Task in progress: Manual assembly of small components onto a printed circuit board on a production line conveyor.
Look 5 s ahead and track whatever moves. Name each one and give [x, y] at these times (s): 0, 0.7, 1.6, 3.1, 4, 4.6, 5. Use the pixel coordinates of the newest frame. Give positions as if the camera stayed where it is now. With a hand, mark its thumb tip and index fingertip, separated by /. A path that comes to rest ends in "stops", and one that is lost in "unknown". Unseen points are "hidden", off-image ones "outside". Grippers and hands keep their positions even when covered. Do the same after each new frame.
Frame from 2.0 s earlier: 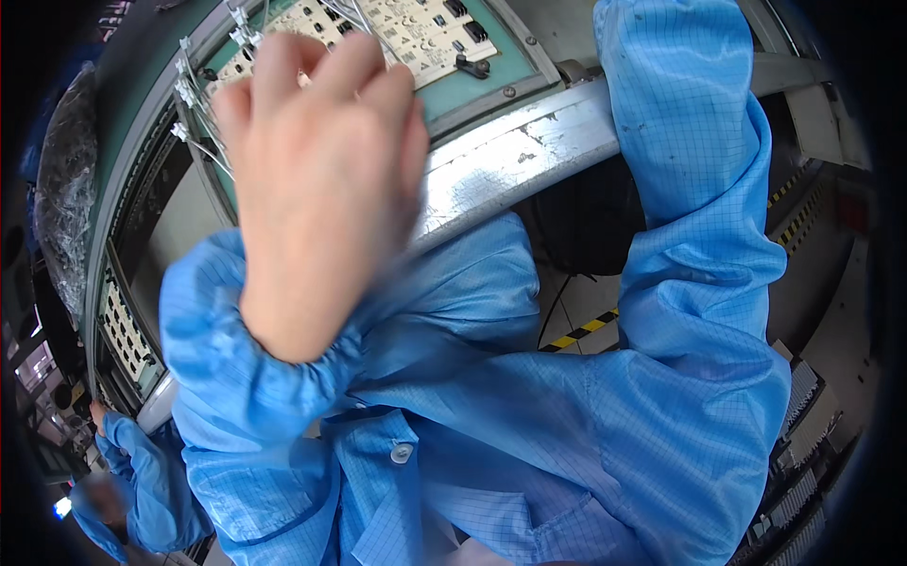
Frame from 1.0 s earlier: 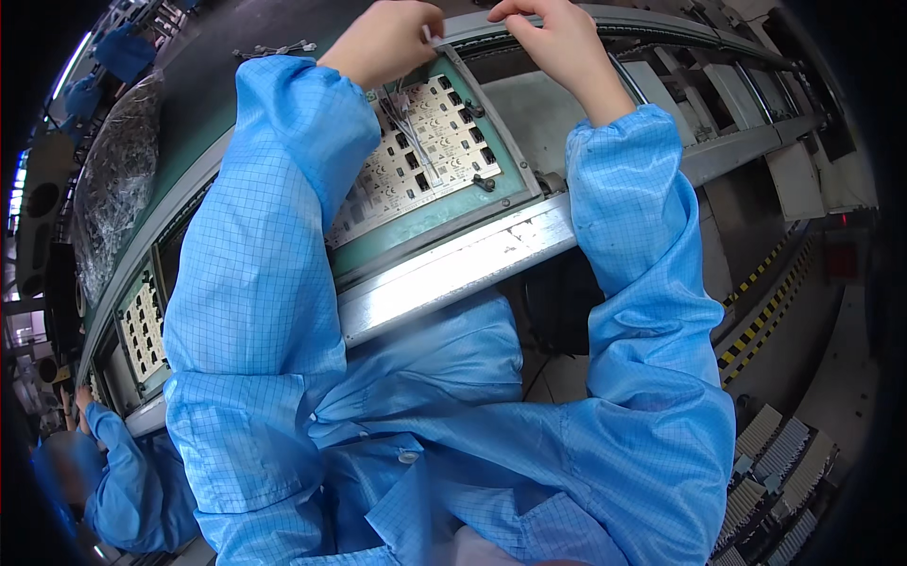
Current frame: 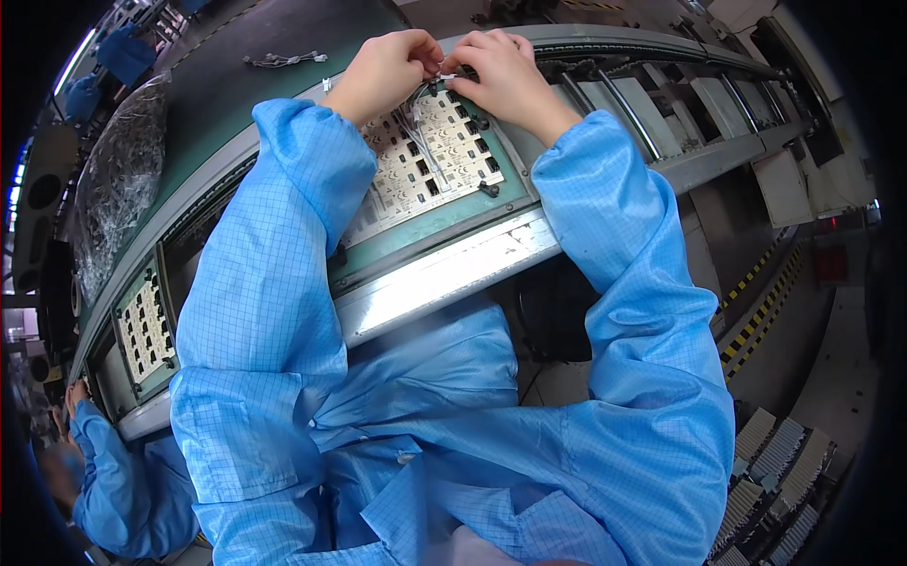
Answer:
left hand: [412, 62]/[437, 55] [361, 80]/[332, 79] [377, 106]/[393, 97] [305, 113]/[294, 106] [328, 116]/[344, 108] [337, 122]/[345, 109] [343, 111]/[348, 102]
right hand: [454, 80]/[449, 71] [459, 79]/[459, 76] [470, 78]/[466, 77] [477, 77]/[473, 75] stops

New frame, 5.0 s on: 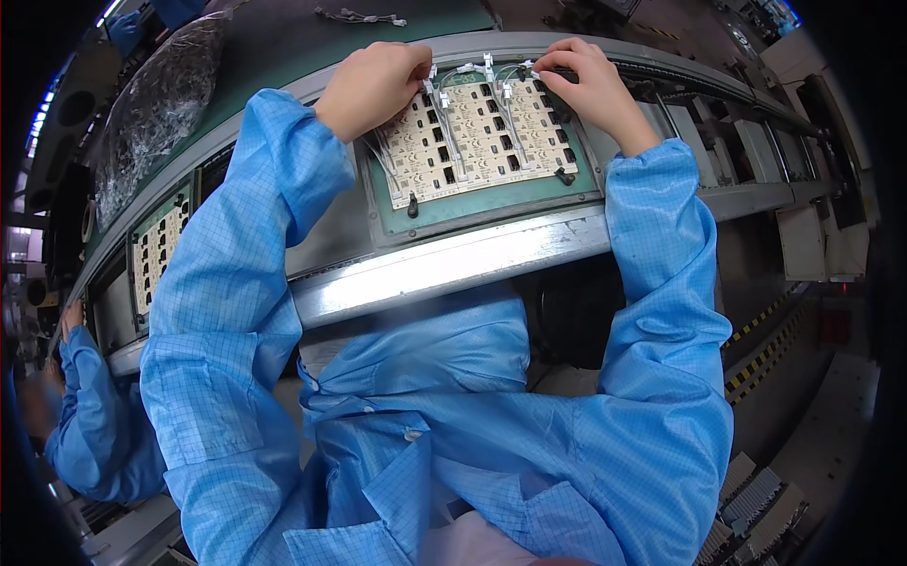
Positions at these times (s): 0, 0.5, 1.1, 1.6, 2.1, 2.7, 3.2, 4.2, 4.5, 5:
green pallet with circuit board: [468, 143] [468, 143] [460, 133] [529, 119] [720, 118] [774, 138] [770, 128] [750, 85] [750, 85] hidden
green pallet with circuit board: [159, 255] [159, 255] [159, 255] [159, 255] [159, 255] [159, 255] [159, 255] [247, 227] [281, 219] [281, 219]
left hand: [413, 79]/[419, 72] [289, 122]/[290, 106] [209, 368]/[192, 358] [216, 341]/[194, 343] [203, 345]/[190, 332] [220, 241]/[205, 227] [127, 338]/[108, 334] [173, 277]/[169, 241] [123, 136]/[118, 135] [134, 154]/[124, 156]
right hand: [545, 76]/[541, 67] [544, 65]/[537, 57] [334, 183]/[299, 147] [453, 154]/[399, 88] [716, 143]/[733, 111] [766, 160]/[796, 143] [759, 102]/[771, 98] [493, 123]/[489, 119] [500, 128]/[486, 112] [497, 122]/[483, 106]

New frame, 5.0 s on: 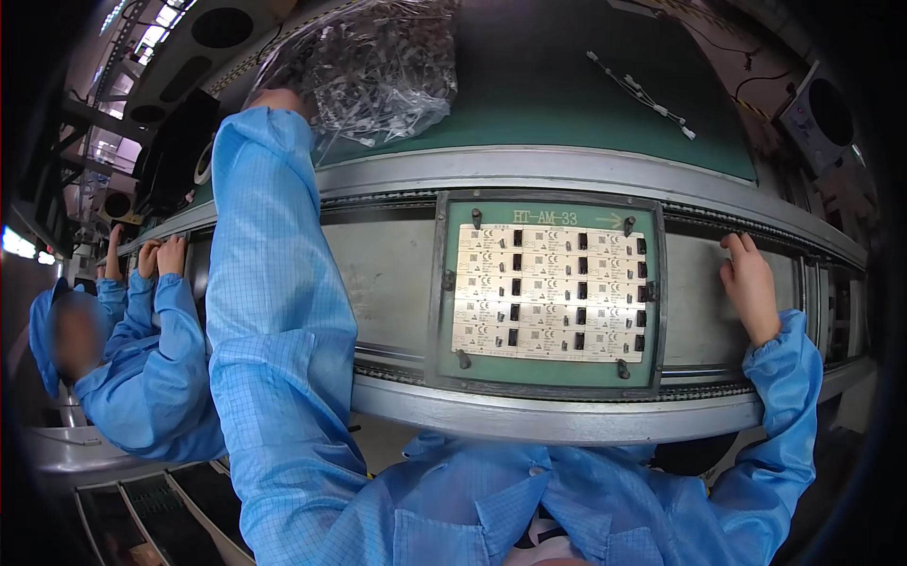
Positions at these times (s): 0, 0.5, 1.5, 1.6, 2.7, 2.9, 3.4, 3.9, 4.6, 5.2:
bunch of white connector wires: hidden hidden [322, 71] [317, 73] outside [537, 33] [554, 77] stops
short white connector wire: hidden hidden hidden hidden hidden hidden hidden [413, 172] [432, 161] [463, 197]
short white connector wire: hidden hidden hidden hidden hidden hidden hidden [656, 91] [659, 145] [631, 170]
left hand: [300, 109]/[284, 106] [292, 98]/[276, 78] [315, 104]/[302, 62] [312, 101]/[297, 59] outside outside [461, 7]/[466, 2] [407, 177]/[417, 164] [408, 190]/[402, 183] [451, 242]/[455, 235]
right hand: [731, 264]/[726, 245] [735, 253]/[731, 237] [346, 155]/[348, 151] [343, 152]/[345, 149] outside [556, 4]/outside [653, 30]/[626, 12] [640, 101]/[642, 70] [653, 164]/[654, 155] [651, 195]/[644, 169]

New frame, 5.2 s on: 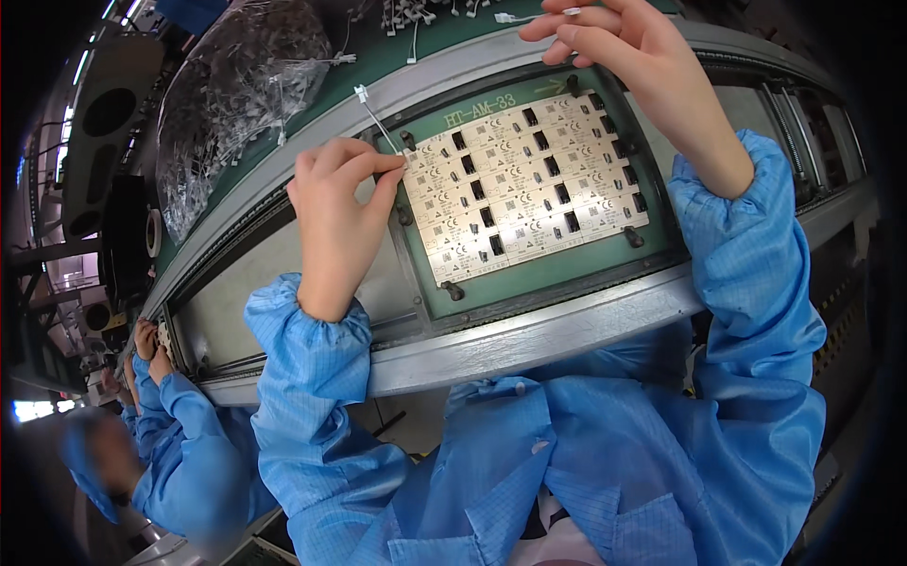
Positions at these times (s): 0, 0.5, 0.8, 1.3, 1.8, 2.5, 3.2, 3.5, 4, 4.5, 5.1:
short white connector wire: [536, 17] [526, 16] [521, 16] [512, 16] [522, 33] [497, 12] [450, 51] [446, 87] [442, 93] stops
short white connector wire: hidden hidden hidden hidden hidden hidden [338, 93] [381, 130] [315, 116] [327, 118] [384, 132]
left hand: [393, 175]/[394, 166] [395, 171]/[395, 164] [390, 177]/[394, 164] [389, 84]/[383, 67] [419, 38]/[399, 39] [420, 26]/[408, 21] [345, 105]/[345, 94] [381, 152]/[374, 130] [317, 131]/[315, 91] [340, 127]/[338, 95] [412, 186]/[406, 182]
right hand: [568, 31]/[550, 12] [570, 23]/[564, 15] [561, 28]/[560, 18] [549, 70]/[534, 44] [539, 57]/[543, 45] [541, 26]/[544, 22] [492, 63]/[496, 54] [500, 116]/[498, 103] [504, 128]/[501, 116] [522, 125]/[502, 114] [457, 23]/[463, 14]

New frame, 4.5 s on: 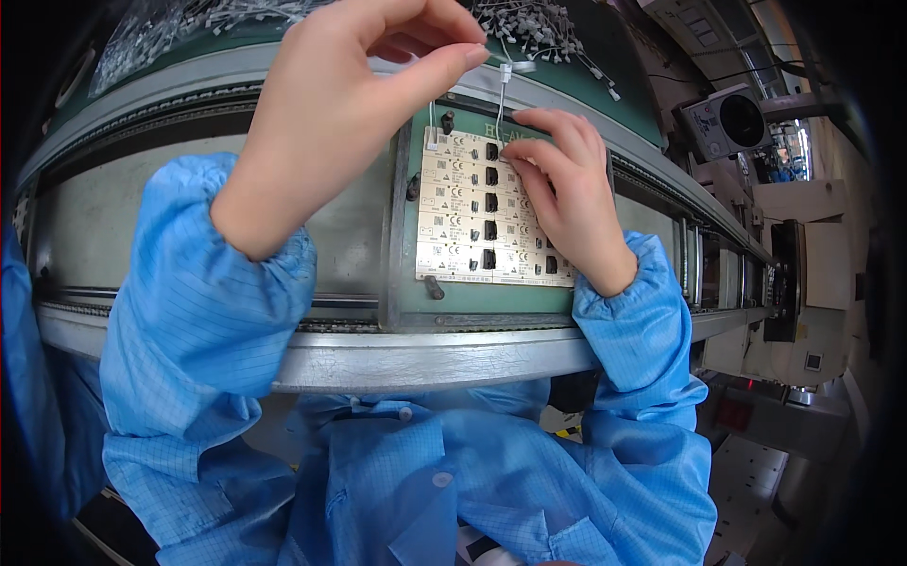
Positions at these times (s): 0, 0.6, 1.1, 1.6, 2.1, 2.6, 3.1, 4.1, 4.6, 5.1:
short white connector wire: [505, 59] [494, 104] [500, 133] [485, 129] [517, 142] [512, 132] stops
short white connector wire: hidden hidden hidden hidden hidden [650, 144] [600, 145] [592, 141] stops
short white connector wire: hidden hidden hidden hidden hidden hidden hidden hidden [390, 107] [421, 62]
left hand: [490, 74]/[503, 48] [409, 170]/[406, 164] [387, 171]/[389, 167] [375, 168]/[377, 167] [384, 180]/[388, 168] [437, 35]/[435, 26] [412, 12]/[411, 4] outside [375, 131]/[381, 101] [380, 133]/[396, 106]
right hand: [522, 168]/[514, 151] [505, 55]/[511, 51] [568, 12]/[565, 12] [645, 39]/[651, 34] [658, 150]/[662, 148] [609, 159]/[610, 143] [545, 173]/[550, 168] [571, 167]/[556, 154] [579, 69]/[589, 58] [642, 44]/[643, 42]

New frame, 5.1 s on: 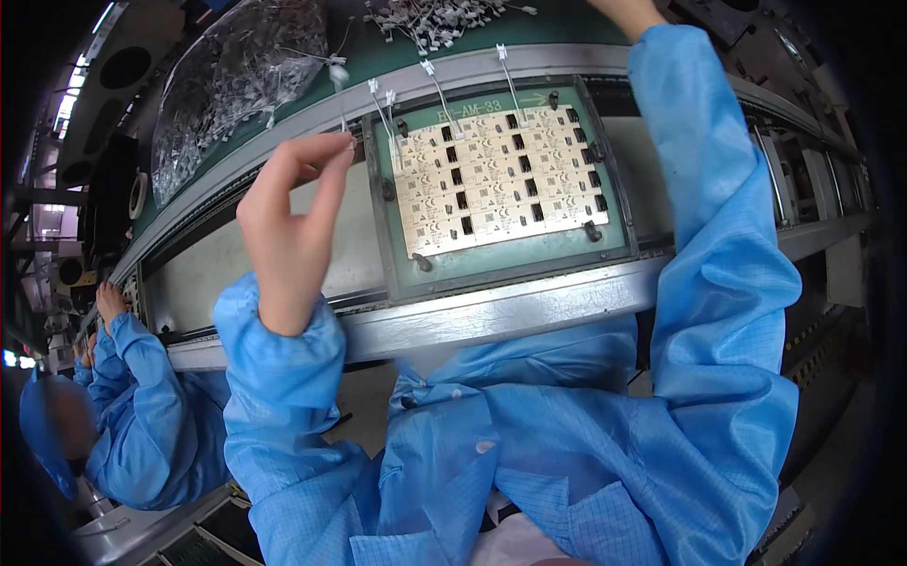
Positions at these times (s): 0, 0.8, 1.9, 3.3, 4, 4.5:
short white connector wire: [342, 103] [382, 156] hidden hidden hidden hidden
short white connector wire: hidden hidden [471, 129] [471, 99] [447, 107] [448, 111]
short white connector wire: hidden hidden [507, 119] [536, 48] [525, 54] [524, 53]
left hand: [342, 162]/[342, 141] [384, 204]/[385, 197] [454, 147]/[461, 115] [454, 136]/[460, 125] [457, 150]/[455, 145] [462, 150]/[458, 147]
right hand: outside outside [493, 131]/[484, 95] [554, 52]/[526, 72] [538, 60]/[515, 79] [533, 62]/[513, 83]

